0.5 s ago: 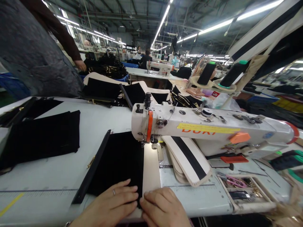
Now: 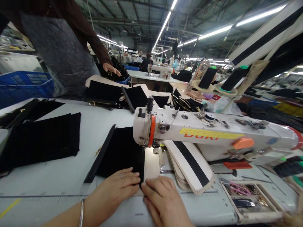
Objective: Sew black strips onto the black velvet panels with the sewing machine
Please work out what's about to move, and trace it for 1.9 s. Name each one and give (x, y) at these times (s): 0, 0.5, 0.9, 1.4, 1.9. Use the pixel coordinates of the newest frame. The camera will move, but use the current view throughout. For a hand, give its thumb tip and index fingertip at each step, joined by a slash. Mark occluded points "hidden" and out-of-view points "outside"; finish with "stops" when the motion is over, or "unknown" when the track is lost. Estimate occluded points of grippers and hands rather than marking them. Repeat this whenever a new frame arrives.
black velvet panel with zipper: (118, 153) (122, 139) (124, 131) (124, 130) (124, 128)
beige panel: (151, 158) (151, 150) stops
left hand: (128, 191)/(141, 193) (132, 169)/(142, 170) (133, 156)/(142, 157) (134, 155)/(143, 157) (136, 151)/(143, 153)
right hand: (147, 197)/(141, 185) (145, 182)/(141, 167) (145, 172)/(142, 158) (145, 166)/(144, 157) (145, 163)/(143, 152)

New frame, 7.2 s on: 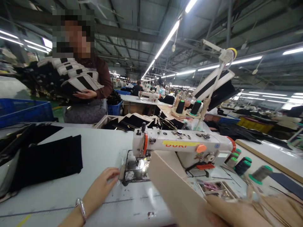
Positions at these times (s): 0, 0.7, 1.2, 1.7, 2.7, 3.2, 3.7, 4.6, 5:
beige panel with black stripe: (178, 192) (138, 198) (138, 196) (137, 196) (136, 196) (138, 194) (136, 193) (145, 194) (146, 196)
black velvet panel with zipper: (46, 161) (46, 161) (46, 161) (46, 161) (71, 184) (85, 198) (65, 193) (113, 204) (113, 205)
left hand: (118, 177)/(121, 175) (135, 179)/(141, 171) (135, 174)/(141, 169) (135, 174)/(142, 169) unknown

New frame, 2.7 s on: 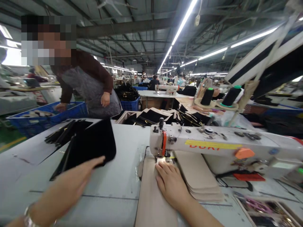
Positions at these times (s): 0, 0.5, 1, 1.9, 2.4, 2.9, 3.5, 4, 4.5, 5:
beige panel with black stripe: (156, 199) (157, 198) (156, 196) (166, 199) (167, 202) (166, 204) (169, 207) (169, 206) (167, 192) (166, 178)
black velvet panel with zipper: (101, 172) (112, 186) (96, 180) (135, 197) (135, 198) (134, 199) (130, 206) (131, 204) (133, 191) (132, 175)
right hand: (159, 179)/(156, 167) (158, 179)/(156, 166) (158, 179)/(157, 166) (157, 178)/(158, 163) (158, 179)/(157, 167) (158, 178)/(157, 167) outside unknown

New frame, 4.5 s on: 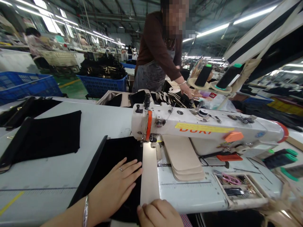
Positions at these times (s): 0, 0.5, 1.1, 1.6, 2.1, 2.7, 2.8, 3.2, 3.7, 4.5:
beige panel with black stripe: (150, 177) (149, 163) (150, 156) (149, 150) (147, 146) (148, 145) (148, 145) (148, 145) (146, 145) (124, 114)
black velvet panel with zipper: (115, 175) (115, 158) (117, 148) (120, 137) (123, 128) (123, 125) (123, 125) (122, 125) (122, 124) (105, 112)
left hand: (132, 183)/(146, 172) (128, 195)/(140, 189) (131, 182)/(140, 185) (130, 164)/(141, 165) (134, 151)/(142, 152) (134, 147)/(141, 149) (135, 147)/(141, 149) (135, 147)/(141, 149) (133, 144)/(141, 142) (115, 133)/(119, 127)
right hand: (145, 206)/(138, 209) (142, 199)/(138, 189) (144, 189)/(138, 180) (144, 175)/(140, 164) (144, 162)/(141, 151) (144, 157)/(142, 149) (144, 157)/(142, 149) (144, 157)/(142, 150) (146, 158)/(143, 147) (141, 163)/(134, 158)

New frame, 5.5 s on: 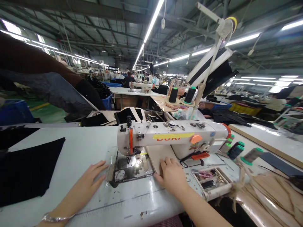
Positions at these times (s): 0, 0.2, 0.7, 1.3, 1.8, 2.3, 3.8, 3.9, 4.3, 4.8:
beige panel: (163, 161) (163, 160) (148, 198) (129, 203) (129, 197) (129, 198) (128, 201) (129, 201) (137, 198) (137, 196)
black velvet panel with zipper: (26, 172) (26, 172) (26, 172) (26, 172) (26, 172) (26, 172) hidden (68, 215) (104, 208) (106, 208)
left hand: (105, 175)/(109, 166) (105, 174)/(109, 166) (133, 190)/(126, 171) (128, 185)/(133, 173) (128, 178)/(132, 166) (126, 180)/(131, 168) unknown

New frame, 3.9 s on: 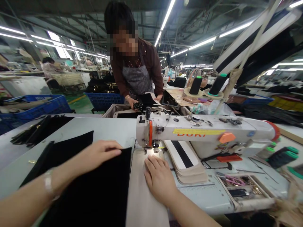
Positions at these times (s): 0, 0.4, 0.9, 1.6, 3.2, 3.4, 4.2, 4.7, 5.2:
beige panel: (147, 192) (154, 192) (155, 190) (155, 192) (155, 185) (154, 178) (153, 160) (153, 155) (152, 153)
black velvet panel with zipper: (95, 192) (125, 189) (127, 188) (127, 186) (124, 185) (124, 176) (126, 153) (128, 143) (129, 134)
left hand: (121, 152)/(123, 152) (141, 154)/(139, 156) (140, 152)/(140, 154) (144, 160)/(147, 158) (140, 189)/(151, 177) (140, 180)/(151, 170) (136, 185)/(147, 184) (136, 166)/(145, 167) (140, 156)/(147, 156)

